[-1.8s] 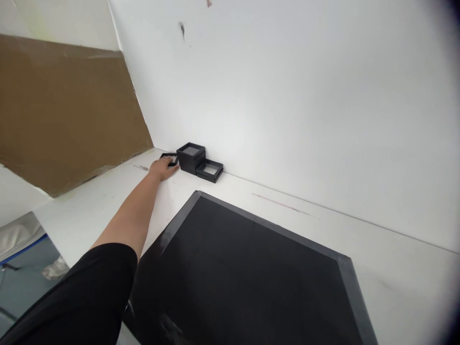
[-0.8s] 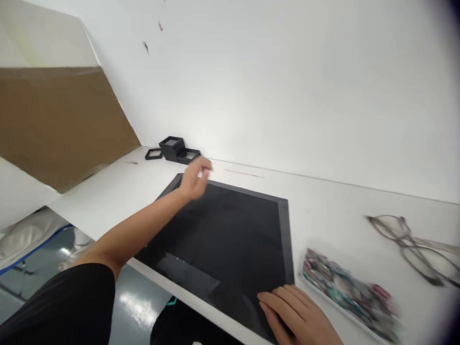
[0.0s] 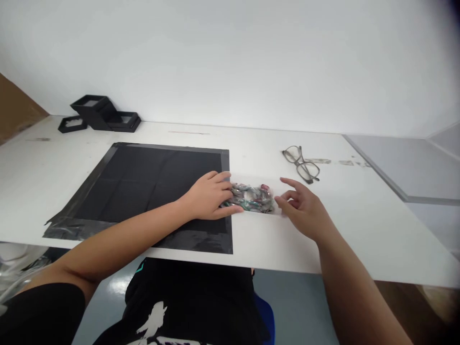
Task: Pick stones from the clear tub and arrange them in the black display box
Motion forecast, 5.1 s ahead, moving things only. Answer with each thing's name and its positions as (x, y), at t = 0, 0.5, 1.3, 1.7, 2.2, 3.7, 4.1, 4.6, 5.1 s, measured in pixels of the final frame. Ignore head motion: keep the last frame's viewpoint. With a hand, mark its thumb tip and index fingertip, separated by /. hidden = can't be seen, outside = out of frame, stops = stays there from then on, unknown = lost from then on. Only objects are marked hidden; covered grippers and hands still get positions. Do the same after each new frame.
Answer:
clear plastic tub of colorful stones: (251, 196) (221, 189) (218, 191) (217, 189) (215, 187) (188, 171) (188, 171) (188, 171) (202, 180)
left hand: (240, 211)/(229, 200) (202, 186)/(194, 192) (204, 192)/(197, 194) (207, 188)/(204, 183) (207, 190)/(203, 189) (198, 181)/(203, 165) (196, 173)/(206, 165) (189, 160)/(193, 149) (129, 127)/(130, 127)
right hand: (273, 196)/(278, 181) (231, 170)/(227, 164) (219, 181)/(211, 185) (220, 176)/(217, 182) (211, 180)/(203, 181) (202, 162)/(201, 165) (194, 173)/(198, 176) (203, 168)/(203, 171) (207, 172)/(208, 178)

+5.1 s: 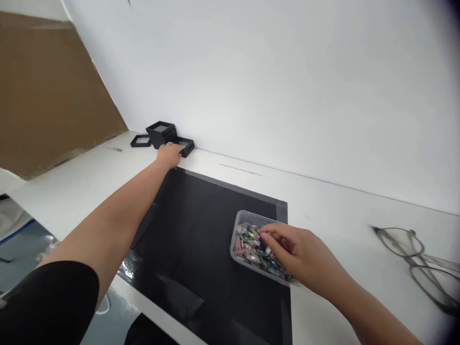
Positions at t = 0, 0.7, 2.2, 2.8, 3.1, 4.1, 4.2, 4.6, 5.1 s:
empty black hinged display box: (183, 146) (247, 163) (272, 286) (245, 248) (239, 241) (235, 220) (231, 220) (225, 204) (227, 210)
clear plastic tub of colorful stones: (262, 249) (314, 225) stops
left hand: (185, 152)/(186, 152) (247, 161)/(238, 159) outside/(311, 250) (241, 266)/(252, 188) (236, 249)/(253, 190) (239, 202)/(231, 179) (235, 198)/(228, 177) (253, 234)/(253, 229) (251, 267)/(256, 239)
right hand: (265, 234)/(261, 239) (320, 198)/(321, 207) (280, 276)/(270, 282) (307, 291)/(298, 302) (266, 258)/(272, 284) (242, 245)/(252, 235) (244, 245)/(255, 236) (247, 245)/(252, 245) (347, 212)/(345, 218)

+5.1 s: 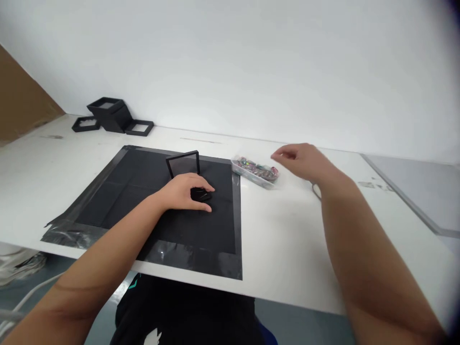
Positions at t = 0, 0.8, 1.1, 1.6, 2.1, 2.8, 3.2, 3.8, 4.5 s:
small pale gray stone: hidden (267, 168) (280, 152) (288, 150) (295, 147) (278, 147) (275, 150) (272, 151) (305, 144)
left hand: (210, 210)/(214, 191) (213, 200)/(214, 190) (213, 200)/(217, 185) (212, 200)/(218, 180) (214, 197)/(219, 183) (216, 197)/(221, 187) (217, 199)/(221, 188) (215, 200)/(221, 189) (209, 213)/(223, 209)
right hand: (272, 155)/(273, 161) (266, 168)/(265, 167) (276, 157)/(276, 156) (280, 157)/(286, 158) (295, 142)/(294, 152) (279, 143)/(283, 147) (276, 141)/(280, 148) (269, 148)/(276, 145) (306, 133)/(310, 101)

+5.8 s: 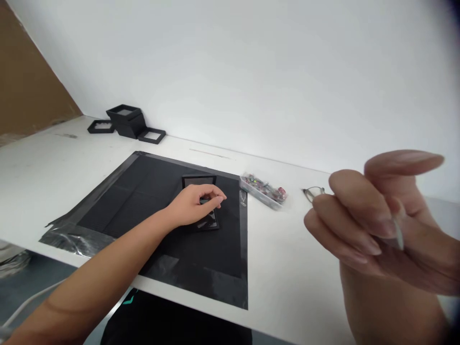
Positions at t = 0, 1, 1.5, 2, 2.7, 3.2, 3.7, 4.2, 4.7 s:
small pale gray stone: (397, 235) (256, 216) (234, 221) (226, 223) hidden hidden hidden hidden hidden
left hand: (222, 198)/(224, 199) (236, 223)/(239, 206) (230, 221)/(234, 217) (219, 218)/(220, 222) (206, 204)/(205, 203) (204, 202)/(206, 199) (203, 202)/(207, 198) (204, 204)/(205, 203) (209, 202)/(212, 201)
right hand: (376, 201)/(418, 165) (260, 202)/(257, 178) (230, 212)/(226, 199) (285, 166)/(286, 166) (266, 194)/(264, 192) (278, 176)/(277, 175) (293, 166)/(285, 164) (283, 179)/(277, 180) (283, 183)/(274, 183)

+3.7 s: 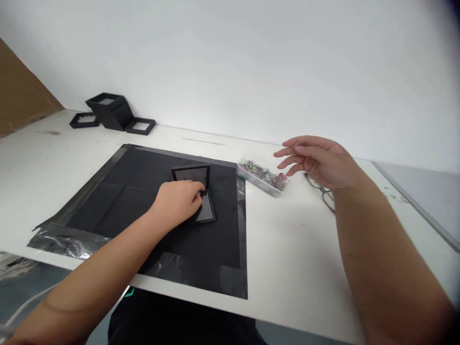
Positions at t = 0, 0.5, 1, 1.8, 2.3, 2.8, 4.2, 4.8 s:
clear plastic tub of colorful stones: (262, 177) (262, 177) (262, 177) (262, 197) (265, 235) stops
small pale gray stone: hidden hidden hidden (216, 193) (230, 214) (235, 218) (240, 228) (242, 228)
left hand: (197, 194)/(202, 190) (198, 196)/(200, 195) (203, 194)/(206, 193) (212, 195)/(209, 193) (221, 214)/(220, 213) (227, 218)/(228, 215) (234, 226)/(234, 226) (236, 228)/(235, 226)
right hand: (293, 148)/(284, 147) (282, 163)/(277, 165) (283, 168)/(273, 169) (264, 209)/(263, 206) (264, 232)/(260, 226) (248, 231)/(244, 231) (263, 225)/(279, 229) (250, 230)/(249, 233)

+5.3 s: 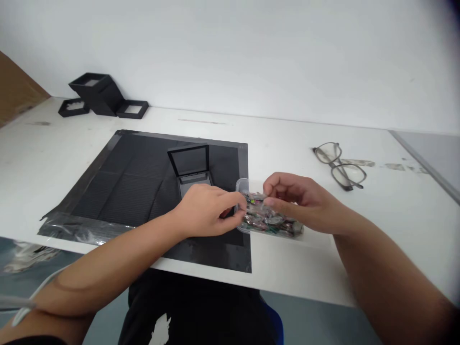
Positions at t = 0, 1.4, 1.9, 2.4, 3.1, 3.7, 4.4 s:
small pale gray stone: hidden (266, 210) (261, 207) (235, 196) (224, 182) (244, 193) (255, 203)
left hand: (240, 211)/(241, 209) (268, 217)/(262, 210) (264, 210)/(258, 212) (240, 191)/(228, 200) (232, 168)/(221, 193) (250, 186)/(240, 199) (257, 196)/(255, 208)
right hand: (266, 204)/(269, 202) (271, 215)/(266, 218) (255, 223)/(253, 219) (248, 213)/(246, 210) (253, 202)/(250, 198) (254, 202)/(254, 201) (255, 209)/(250, 198)

